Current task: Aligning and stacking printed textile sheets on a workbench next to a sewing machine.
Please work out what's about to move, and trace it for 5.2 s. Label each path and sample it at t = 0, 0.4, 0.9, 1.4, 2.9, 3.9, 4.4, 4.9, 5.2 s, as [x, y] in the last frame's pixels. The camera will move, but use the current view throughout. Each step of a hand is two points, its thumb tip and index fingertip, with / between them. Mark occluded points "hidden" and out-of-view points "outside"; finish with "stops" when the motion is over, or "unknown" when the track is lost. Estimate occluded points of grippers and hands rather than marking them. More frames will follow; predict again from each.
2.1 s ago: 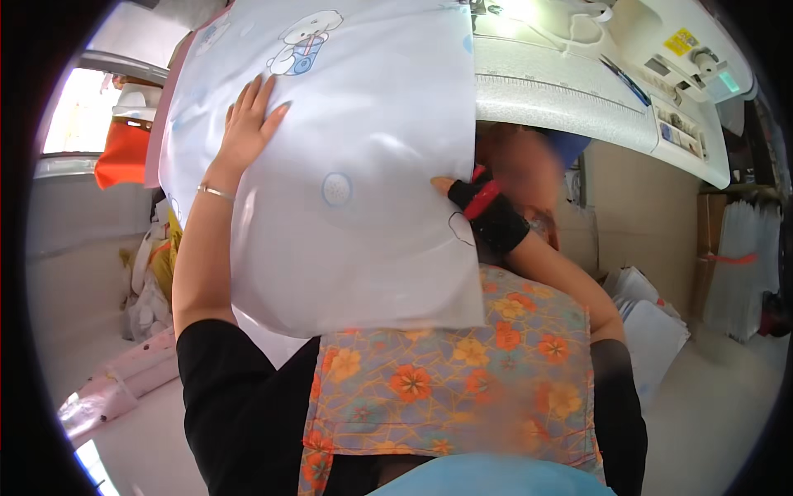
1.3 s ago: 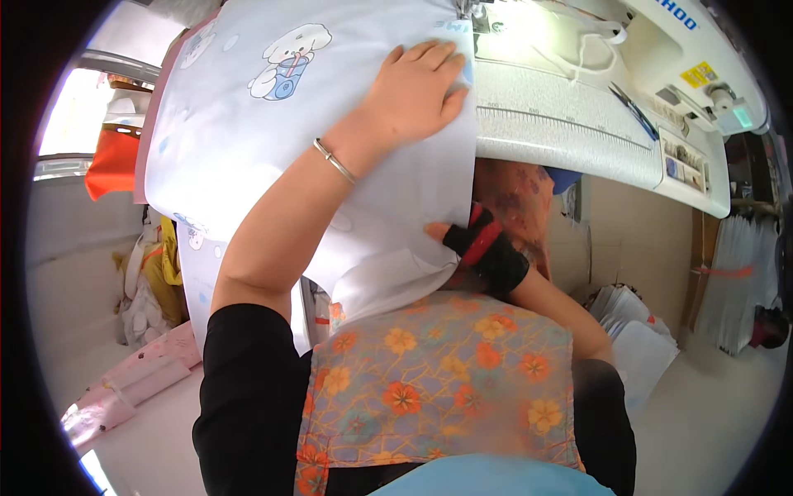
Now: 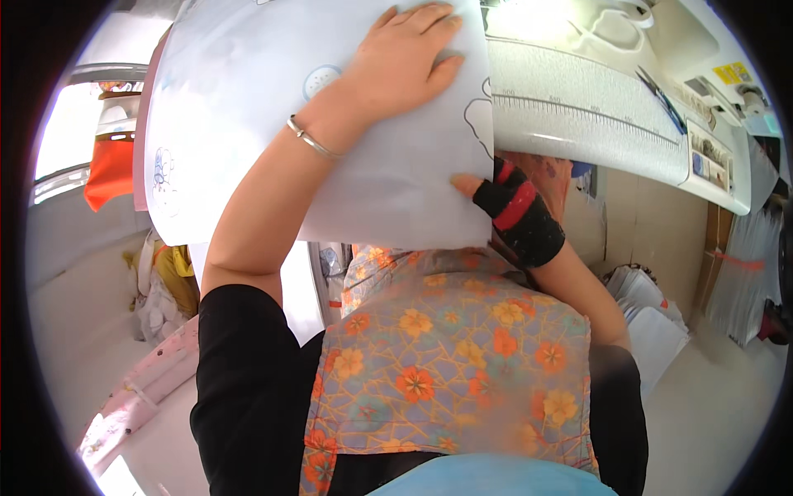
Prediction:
pale blue puppy-print sheet: [316, 99] [325, 96] [311, 84] [284, 109] [313, 96] [311, 29] [304, 15] [276, 105] [308, 155]
left hand: [451, 57]/[449, 16] [460, 85]/[457, 37] [424, 117]/[453, 85] [182, 180]/[192, 154] [423, 164]/[451, 126] [214, 97]/[229, 64] [216, 89]/[229, 63] [300, 235]/[302, 227] [417, 225]/[414, 223]
right hand: [457, 173]/[448, 162] [450, 183]/[450, 168] [449, 152]/[450, 157] [491, 118]/[485, 121] [494, 155]/[472, 130] [460, 79]/[464, 39] [458, 51]/[460, 12] [388, 185]/[383, 167] [415, 208]/[407, 189]

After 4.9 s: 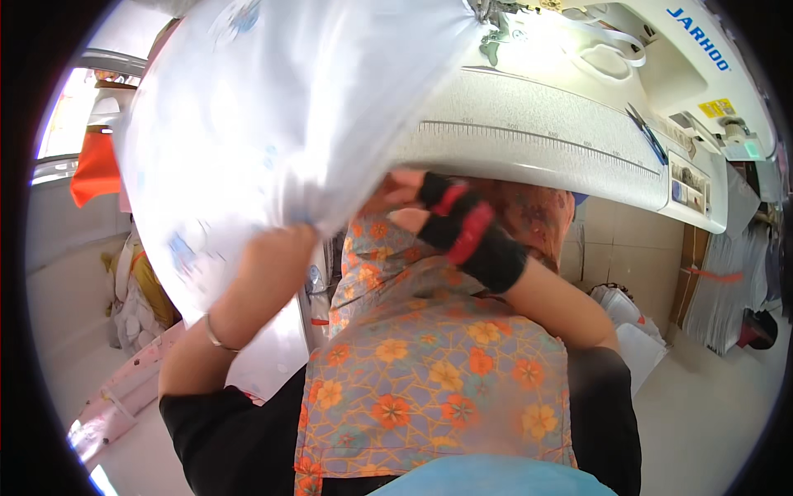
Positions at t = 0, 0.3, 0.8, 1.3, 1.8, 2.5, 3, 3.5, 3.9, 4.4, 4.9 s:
pale blue puppy-print sheet: [279, 118] [312, 172] [324, 175] [319, 164] [329, 175] [325, 174] [311, 128] [323, 131] [321, 123] [316, 107] [328, 117]
left hand: [295, 252]/[297, 244] [415, 248]/[412, 246] [480, 58]/[475, 31] [470, 72]/[470, 39] [278, 110]/[259, 80] [467, 113]/[468, 77] [473, 87]/[473, 52] [472, 88]/[475, 57] [467, 75]/[472, 45] [459, 92]/[461, 61] [457, 120]/[462, 79]
right hand: [394, 209]/[388, 190] [416, 232]/[407, 212] [438, 215]/[432, 194] [423, 232]/[417, 209] [452, 187]/[453, 157] [442, 231]/[441, 215] [437, 196]/[438, 196] [433, 218]/[429, 208] [444, 205]/[439, 201] [454, 192]/[447, 193] [469, 198]/[479, 179]

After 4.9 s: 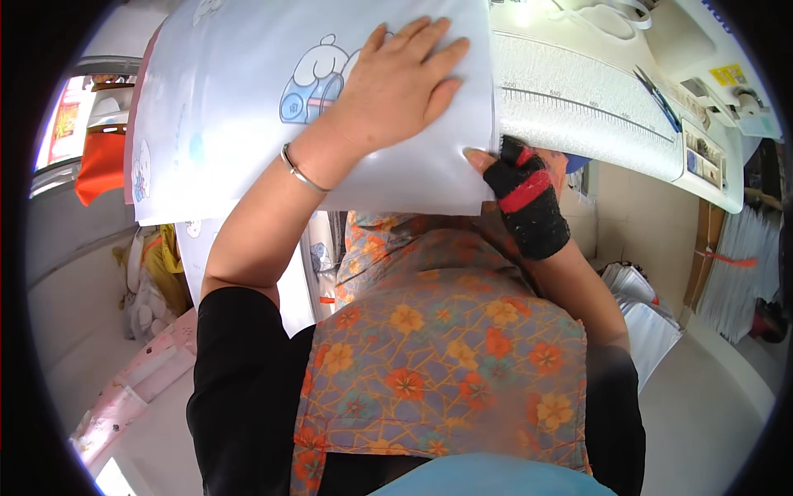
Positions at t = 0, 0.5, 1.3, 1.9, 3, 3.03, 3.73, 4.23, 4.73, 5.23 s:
pale blue puppy-print sheet: [316, 87] [321, 86] [311, 55] [301, 31] [320, 123] [321, 126] [319, 149] [314, 122] [289, 99] [290, 106]
left hand: [452, 82]/[455, 40] [408, 162]/[431, 118] [207, 145]/[219, 107] [212, 120]/[228, 92] [437, 262]/[440, 241] [440, 261]/[443, 240] [460, 62]/[454, 22] [478, 50]/[464, 2] [488, 64]/[477, 23] [474, 88]/[459, 34]
right hand: [468, 162]/[479, 143] [512, 145]/[509, 129] [471, 120]/[458, 78] [447, 59]/[457, 10] [501, 134]/[499, 101] [497, 148]/[496, 118] [452, 190]/[445, 167] [444, 194]/[440, 167] [460, 171]/[459, 144] [458, 188]/[488, 125]

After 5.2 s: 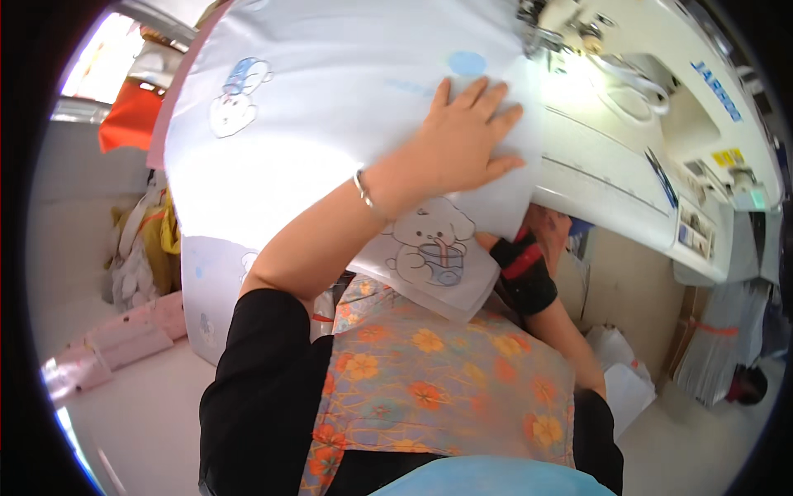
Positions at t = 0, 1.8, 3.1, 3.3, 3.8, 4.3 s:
pale blue puppy-print sheet: [347, 124] [381, 93] [339, 64] [342, 132] [370, 159] [360, 155]
left hand: [512, 150]/[509, 99] [284, 155]/[308, 118] [296, 145]/[305, 138] [373, 248]/[379, 243] [524, 91]/[526, 63] [527, 92]/[525, 60]
right hand: [479, 234]/[514, 183] [516, 205]/[508, 180] [509, 170]/[509, 141] [432, 230]/[425, 199] [464, 236]/[459, 225] [449, 236]/[454, 215]

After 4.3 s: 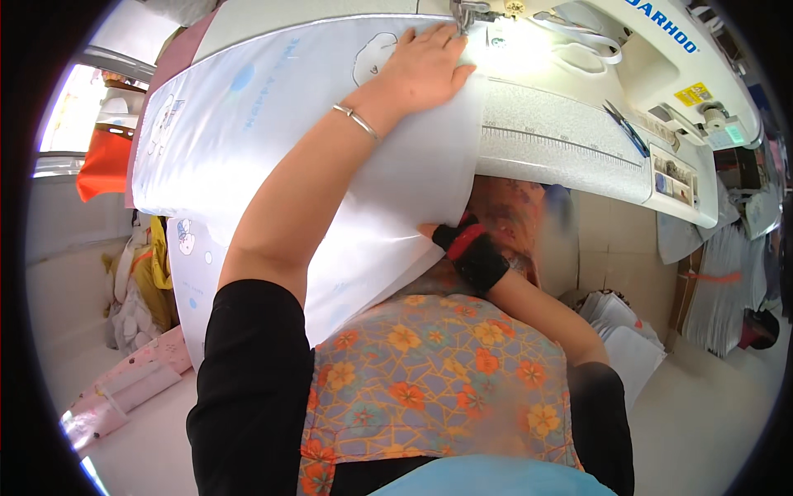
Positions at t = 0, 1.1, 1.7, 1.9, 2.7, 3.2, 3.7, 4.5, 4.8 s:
pale blue puppy-print sheet: [316, 161] [307, 129] [307, 112] [306, 105] [311, 77] [314, 43] [262, 41] hidden hidden
left hand: [470, 68]/[463, 37] [469, 95]/[467, 58] [467, 128]/[467, 83] [468, 111]/[469, 68] [453, 93]/[468, 67] [448, 66]/[459, 51] [438, 39]/[446, 23] [386, 204]/[390, 194] [302, 246]/[273, 234]
right hand: [418, 225]/[421, 204] [409, 242]/[401, 225] [483, 212]/[480, 192] [479, 201]/[472, 191] [460, 146]/[451, 113] [461, 98]/[456, 62] [470, 78]/[466, 59] [480, 100]/[462, 77] [490, 109]/[468, 86]

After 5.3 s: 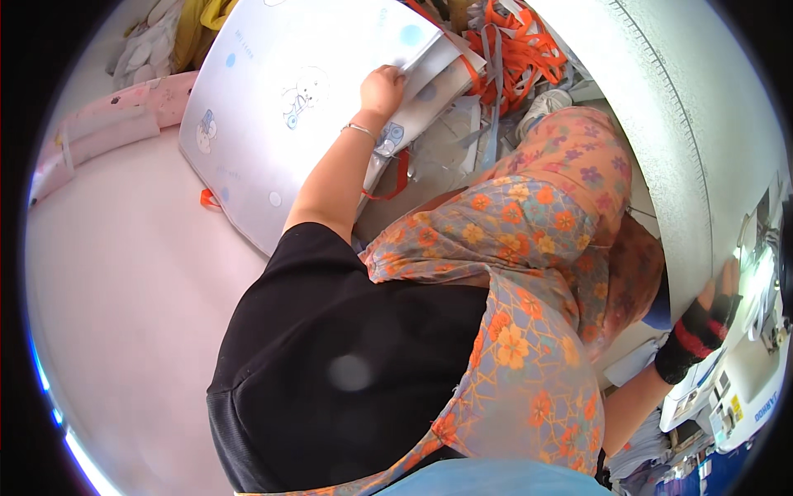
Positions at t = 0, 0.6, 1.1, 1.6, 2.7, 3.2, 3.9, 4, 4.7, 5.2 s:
pale blue puppy-print sheet: [301, 99] [306, 104] [241, 117] [405, 36] [651, 138] [660, 143] [657, 133] [657, 133] [650, 160] [682, 220]
left hand: [404, 78]/[401, 76] [418, 70]/[406, 48] [263, 39]/[274, 35] unknown
right hand: [716, 281]/[729, 258] [715, 282]/[728, 261] [713, 275]/[725, 256] [588, 225]/[600, 179] [696, 262]/[729, 255] [695, 244]/[718, 232] [699, 242]/[713, 229] [697, 242]/[709, 231] [711, 283]/[711, 242] [633, 312]/[640, 285]

